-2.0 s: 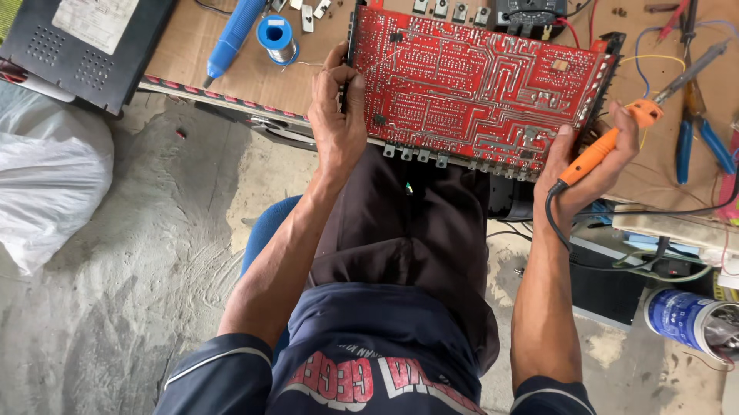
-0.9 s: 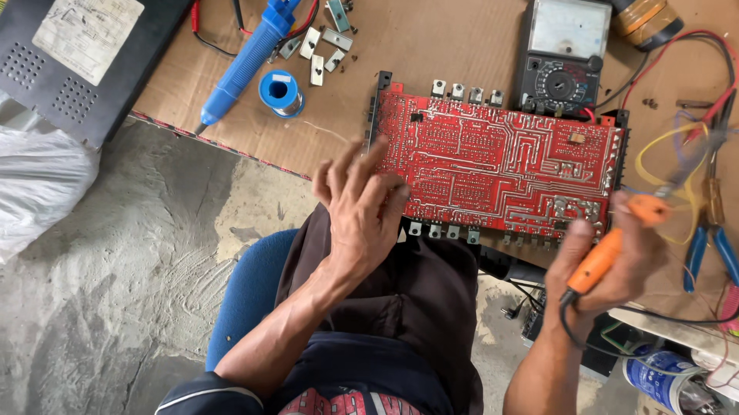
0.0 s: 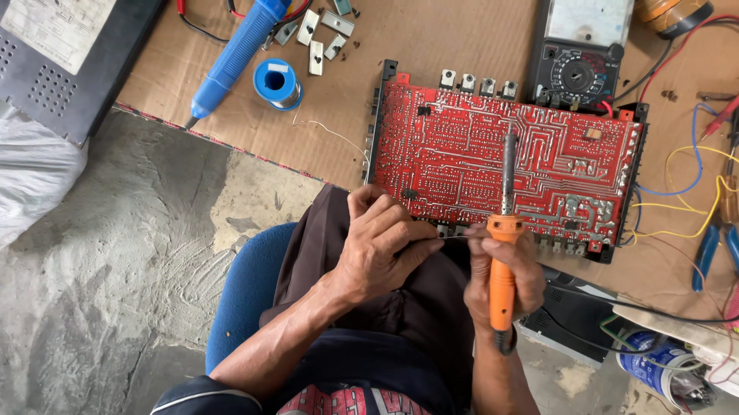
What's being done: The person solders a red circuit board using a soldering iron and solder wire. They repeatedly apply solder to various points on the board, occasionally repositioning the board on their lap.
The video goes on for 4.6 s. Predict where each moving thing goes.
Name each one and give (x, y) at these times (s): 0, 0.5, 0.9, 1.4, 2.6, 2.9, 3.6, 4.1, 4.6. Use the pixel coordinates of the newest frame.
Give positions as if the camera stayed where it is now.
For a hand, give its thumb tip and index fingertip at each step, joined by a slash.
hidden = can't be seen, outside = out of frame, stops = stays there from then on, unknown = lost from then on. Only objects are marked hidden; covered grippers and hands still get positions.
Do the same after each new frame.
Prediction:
orange soldering iron: (505, 248) (538, 246) (517, 227) (481, 248) (527, 252) (515, 247) (511, 244) (503, 244) (508, 251)
thin solder wire: (363, 157) (352, 155) (349, 156) (360, 165) (351, 143) stops
left hand: (442, 240)/(435, 231) (403, 196)/(395, 201) (402, 214)/(397, 215) (428, 245)/(424, 237) (407, 172)/(407, 177) stops
right hand: (476, 239)/(487, 239) (531, 241)/(549, 227) (483, 224)/(506, 211) (458, 241)/(465, 240) (512, 244)/(534, 244) (504, 244)/(522, 243) (499, 241)/(518, 238) (492, 242)/(506, 240) (496, 248)/(507, 246)

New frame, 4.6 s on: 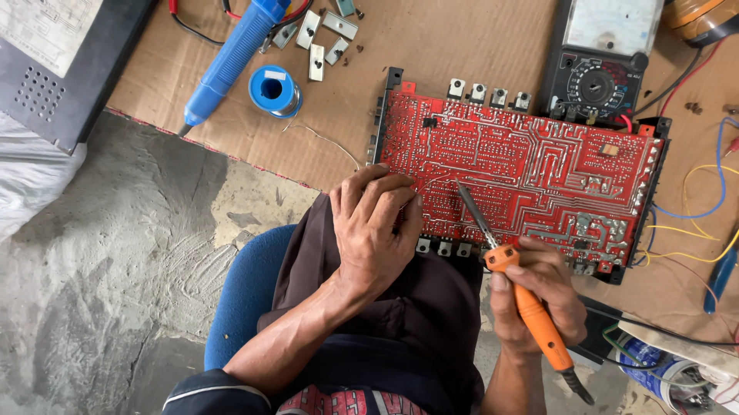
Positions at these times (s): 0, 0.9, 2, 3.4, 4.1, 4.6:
orange soldering iron: (515, 279) (522, 282) (510, 277) (517, 273) (526, 264) (526, 262)
thin solder wire: (352, 158) (355, 152) (354, 153) (349, 156) (335, 143) (334, 141)
left hand: (414, 191)/(413, 196) (420, 187)/(420, 193) (422, 185)/(422, 191) (414, 185)/(414, 191) (414, 170)/(415, 178) (414, 171)/(415, 178)
right hand: (503, 276)/(514, 274) (512, 279)/(529, 278) (498, 269)/(514, 269) (505, 267)/(520, 264) (514, 261)/(528, 258) (512, 258)/(524, 256)

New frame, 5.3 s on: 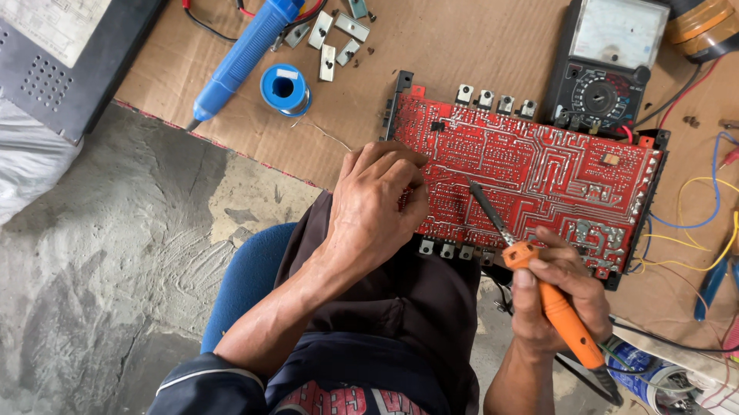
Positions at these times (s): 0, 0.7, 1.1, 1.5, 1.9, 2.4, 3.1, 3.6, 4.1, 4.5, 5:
red circuit board: (521, 180) (521, 180) (521, 180) (525, 189) (523, 192) (523, 196) (542, 204) (547, 193) (546, 190) (541, 186) (519, 181)
orange soldering iron: (536, 277) (519, 271) (511, 275) (603, 286) (685, 262) (714, 279) (723, 336) (724, 337) (724, 333) (723, 331) (699, 304)
thin solder wire: (343, 145) (342, 147) (344, 148) (343, 146) (344, 146) (347, 153) (361, 159) (355, 152) (357, 149) (358, 144) (346, 138)
left hand: (414, 186)/(414, 190) (415, 183)/(413, 189) (417, 184)/(416, 188) (391, 177)/(388, 174) (393, 170)/(392, 166) (396, 173)/(394, 166) (396, 188)/(396, 184) (406, 174)/(401, 131) (407, 171)/(402, 127) (405, 162)/(401, 135) (397, 147)/(395, 149)
right hand: (527, 272)/(535, 271) (506, 267)/(519, 265) (498, 269)/(509, 269) (580, 275)/(613, 270) (643, 244)/(695, 239) (667, 259)/(729, 264) (676, 299)/outside (677, 300)/outside (673, 299)/outside (670, 299)/(738, 324) (644, 280)/(711, 294)

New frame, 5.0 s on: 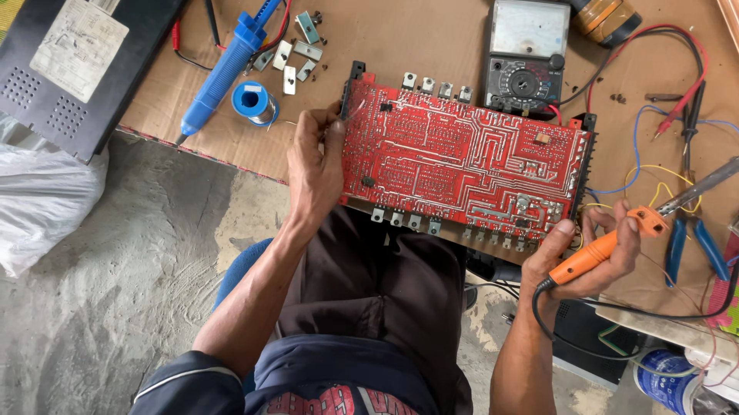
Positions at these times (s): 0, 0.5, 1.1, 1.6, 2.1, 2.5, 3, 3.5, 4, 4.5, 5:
orange soldering iron: (620, 236) (590, 239) (466, 238) (487, 188) (471, 189) (473, 190) (472, 190) (455, 190) (450, 191) (487, 194) (583, 211)
thin solder wire: (293, 123) (266, 121) (328, 155) (298, 119) (309, 116) (308, 115) (307, 114) (309, 116) (308, 115) (295, 118) (286, 131)
left hand: (338, 128)/(339, 132) (237, 96)/(236, 93) (419, 236)/(422, 222) (388, 116)/(384, 118) (400, 112)/(398, 117) (399, 113)/(398, 118) (400, 112)/(398, 117) (400, 111)/(398, 118) (400, 112)/(398, 117) (394, 135)/(392, 133) (319, 147)/(318, 128)
right hand: (573, 224)/(627, 225) (553, 228)/(594, 227) (434, 228)/(450, 230) (479, 185)/(498, 168) (466, 182)/(482, 173) (470, 184)/(484, 178) (468, 184)/(481, 177) (447, 184)/(464, 175) (441, 188)/(457, 177) (462, 193)/(500, 178) (546, 209)/(578, 197)

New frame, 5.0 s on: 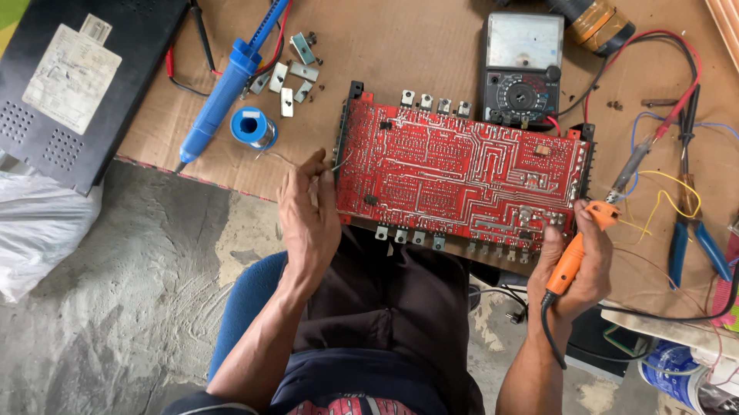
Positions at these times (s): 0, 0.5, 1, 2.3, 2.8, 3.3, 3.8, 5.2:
red circuit board: (462, 175) (462, 175) (449, 166) stops
orange soldering iron: (589, 231) (593, 233) (573, 246) (564, 246) (560, 248) (553, 273) (473, 301) (502, 249)
thin solder wire: (289, 161) (292, 162) (309, 166) (301, 118) (314, 172) (331, 238) (332, 234) (317, 198)
blue solder spool: (252, 128) (252, 128) (252, 128) (281, 149) stops
left hand: (323, 176)/(320, 155) (338, 172)/(337, 166) (293, 138)/(293, 134) (297, 126)/(294, 130) unknown
right hand: (552, 228)/(584, 217) (570, 232)/(592, 222) (546, 237)/(569, 229) (542, 239)/(561, 232) (539, 239)/(557, 233) (516, 268)/(546, 260) (450, 303)/(458, 311) (480, 246)/(490, 244)

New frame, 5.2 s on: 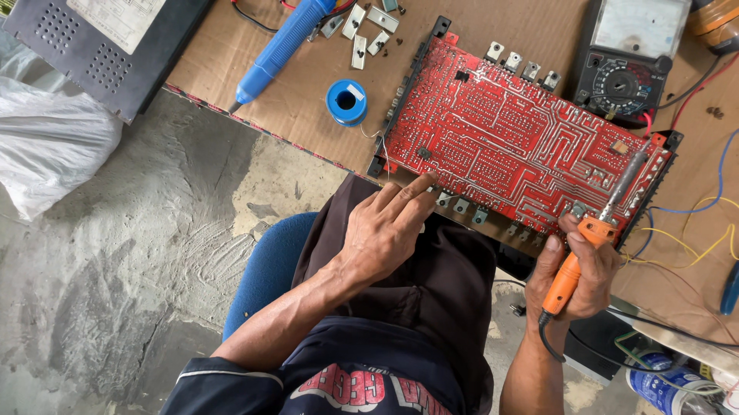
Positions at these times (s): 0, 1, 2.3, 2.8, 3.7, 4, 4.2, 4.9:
orange soldering iron: (584, 247) (595, 253) (649, 257) (550, 265) (564, 270) (563, 267) (564, 266) (569, 265)
thin solder wire: (387, 161) (397, 183) (415, 191) (427, 197) (412, 154) stops
left hand: (416, 201)/(435, 197) (450, 236)/(444, 229) (483, 239)/(473, 237) (502, 258)/(499, 249) (461, 199)/(458, 195) stops
right hand: (557, 240)/(572, 240) (562, 239)/(579, 243) (615, 249)/(638, 248) (524, 257)/(528, 257) (558, 265)/(566, 251) (555, 262)/(565, 250) (556, 261)/(564, 250) (563, 257)/(570, 242)

